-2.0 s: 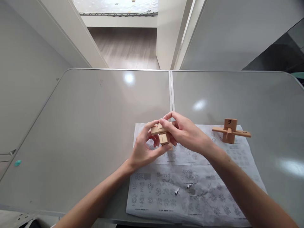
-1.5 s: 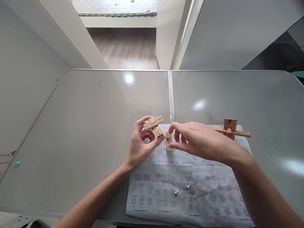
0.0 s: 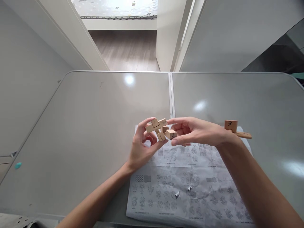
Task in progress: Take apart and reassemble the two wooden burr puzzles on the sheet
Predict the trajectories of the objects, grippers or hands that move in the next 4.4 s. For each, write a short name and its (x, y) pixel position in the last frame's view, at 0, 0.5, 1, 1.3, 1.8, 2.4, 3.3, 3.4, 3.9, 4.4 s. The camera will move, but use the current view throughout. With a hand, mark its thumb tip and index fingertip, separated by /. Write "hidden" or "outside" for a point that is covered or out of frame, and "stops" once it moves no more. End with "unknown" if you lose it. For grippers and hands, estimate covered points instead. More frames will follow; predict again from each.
light wooden burr puzzle: (158, 128) (162, 134) (163, 135) (163, 135) (162, 139) (159, 137) (164, 139) (164, 139) (157, 136) (159, 136)
small light wooden notched bar: (170, 134) (171, 136) (172, 137) (171, 136) (167, 141) (164, 139) (169, 139) (170, 139) (162, 134) (164, 135)
left hand: (167, 140)/(156, 120) (168, 144)/(163, 127) (167, 143)/(164, 128) (170, 147)/(166, 127) (156, 133)/(161, 130) (154, 131)/(159, 128) (174, 149)/(168, 129) (174, 149)/(168, 130) (171, 145)/(157, 128) (174, 151)/(161, 127)
right hand: (169, 145)/(159, 127) (171, 147)/(160, 131) (172, 148)/(161, 133) (171, 147)/(161, 136) (165, 153)/(158, 139) (162, 149)/(156, 137) (172, 149)/(163, 137) (172, 150)/(164, 137) (163, 136)/(157, 132) (161, 127)/(166, 138)

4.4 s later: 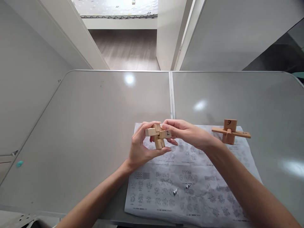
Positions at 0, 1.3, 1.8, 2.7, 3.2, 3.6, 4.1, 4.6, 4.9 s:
light wooden burr puzzle: (158, 135) (154, 132) (153, 131) (199, 131) (212, 128) stops
small light wooden notched bar: (164, 134) (158, 129) (155, 129) hidden hidden hidden hidden hidden hidden
left hand: (173, 150)/(160, 126) (169, 146)/(158, 123) (164, 148)/(158, 123) (170, 144)/(171, 133) (171, 143)/(173, 142) stops
right hand: (160, 126)/(165, 137) (163, 126)/(159, 130) (159, 132)/(162, 142) (206, 134)/(206, 148) (219, 129)/(222, 139) (205, 149)/(203, 162) (174, 159)/(187, 167) (175, 156)/(188, 164) (174, 156)/(188, 164)

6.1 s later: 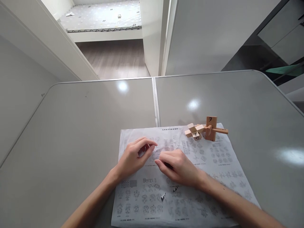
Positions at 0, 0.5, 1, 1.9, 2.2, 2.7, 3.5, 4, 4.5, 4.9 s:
brown wooden slat marked 1: (209, 130) (209, 130) (209, 130) (209, 130) (209, 130) (209, 130) (209, 130) (211, 125) (212, 125) (221, 126)
brown wooden slotted slat marked 2: (215, 130) (215, 130) (215, 130) (215, 130) (215, 130) (215, 130) (215, 130) (215, 128) (214, 130) (224, 131)
brown wooden notched slat marked 3: (211, 127) (211, 127) (211, 127) (211, 127) (211, 127) (211, 127) (211, 127) (216, 123) (217, 123) (225, 123)
right hand: (159, 160)/(171, 170) (158, 160)/(172, 168) (158, 159)/(170, 169) (161, 156)/(168, 169) (163, 155)/(168, 169) (167, 153)/(170, 170) (230, 132)/(201, 156) (226, 113)/(216, 105) (224, 111)/(218, 114) (250, 107)/(238, 114)

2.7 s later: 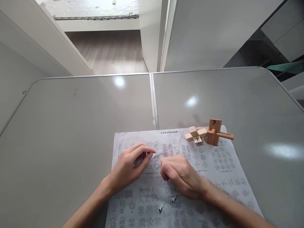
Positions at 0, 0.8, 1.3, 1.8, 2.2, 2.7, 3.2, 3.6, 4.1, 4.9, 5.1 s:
brown wooden slat marked 1: (212, 134) (212, 134) (214, 130) (215, 129) (227, 133) (203, 144) (159, 131) (147, 138) (146, 142) (148, 143) (154, 146)
brown wooden slotted slat marked 2: (219, 134) (219, 134) (219, 133) (217, 135) (230, 139) (205, 143) (157, 134) (156, 142) (155, 144) (152, 139) (155, 144)
brown wooden notched slat marked 3: (214, 131) (214, 131) (221, 127) (220, 128) (232, 130) (215, 149) (161, 134) (161, 138) (160, 142) (157, 136) (160, 142)
left hand: (150, 154)/(155, 155) (150, 154)/(155, 156) (149, 155)/(154, 156) (150, 154)/(155, 156) (150, 156)/(155, 158) (232, 160)/(217, 154) (174, 161)/(166, 120) (168, 174)/(160, 122) (166, 170)/(157, 121) (165, 151)/(151, 117) (169, 163)/(156, 120)
right hand: (166, 165)/(170, 184) (245, 147)/(206, 170) (235, 119)/(222, 108) (231, 116)/(223, 118) (269, 116)/(251, 121) (257, 117)/(235, 134) (191, 128)/(178, 122) (167, 133)/(157, 142) (170, 133)/(166, 140) (172, 135)/(166, 141) (171, 135)/(169, 147)

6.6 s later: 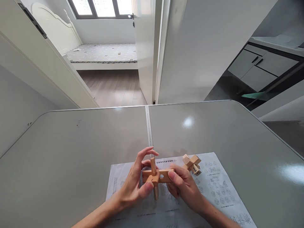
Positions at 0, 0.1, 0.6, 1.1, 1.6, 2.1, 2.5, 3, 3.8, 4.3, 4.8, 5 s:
brown wooden slat marked 1: (152, 180) (153, 180) (148, 172) (151, 171) (151, 173) (141, 156) (146, 162) (129, 171) (131, 181) (127, 170) stops
brown wooden slotted slat marked 2: (154, 179) (154, 179) (154, 185) (155, 188) (154, 189) (163, 192) (165, 189) (163, 191) (162, 190) (160, 192) (151, 197) (151, 197)
brown wooden notched slat marked 3: (161, 176) (161, 176) (162, 182) (161, 183) (161, 186) (167, 187) (168, 184) (166, 185) (164, 186) (163, 187) (157, 192) (156, 192)
left hand: (151, 185)/(154, 150) (151, 183)/(155, 151) (148, 174)/(151, 151) (148, 169)/(157, 156) (148, 170)/(155, 158) (136, 160)/(146, 147) (153, 164)/(147, 146) (136, 172)/(126, 152) (136, 184)/(133, 161) (142, 201)/(139, 166) (157, 217)/(145, 173) (153, 215)/(145, 174)
right hand: (168, 170)/(174, 187) (168, 171)/(174, 188) (164, 177)/(175, 190) (164, 176)/(175, 193) (164, 180)/(177, 196) (172, 173)/(181, 189) (174, 172)/(185, 185) (171, 173)/(180, 187) (170, 173)/(179, 187) (169, 174)/(178, 191) (164, 182)/(173, 203) (163, 182)/(173, 203)

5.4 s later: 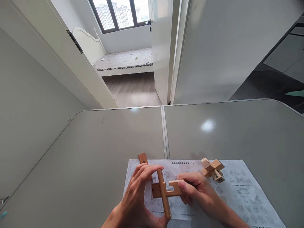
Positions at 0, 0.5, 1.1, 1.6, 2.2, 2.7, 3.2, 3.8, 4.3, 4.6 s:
brown wooden slotted slat marked 2: (164, 193) (161, 191) (161, 191) (162, 191) (161, 191) (160, 191) (159, 190) (159, 192) (158, 191) (145, 168)
brown wooden notched slat marked 3: (170, 189) (172, 187) (172, 186) (173, 186) (173, 186) (173, 186) (173, 186) (174, 187) (174, 187) (173, 178)
left hand: (163, 209)/(161, 170) (161, 208)/(160, 170) (162, 208)/(159, 170) (162, 208)/(158, 170) (161, 208)/(158, 169) (160, 209)/(158, 170) (158, 208)/(156, 169) (158, 211)/(157, 170) (154, 209)/(156, 169) (147, 183)/(141, 156)
right hand: (178, 180)/(188, 203) (180, 179)/(190, 201) (181, 177)/(192, 200) (180, 177)/(191, 199) (181, 177)/(193, 199) (181, 177)/(193, 198) (181, 177)/(194, 199) (182, 177)/(194, 199) (182, 177)/(195, 198) (184, 172)/(192, 193)

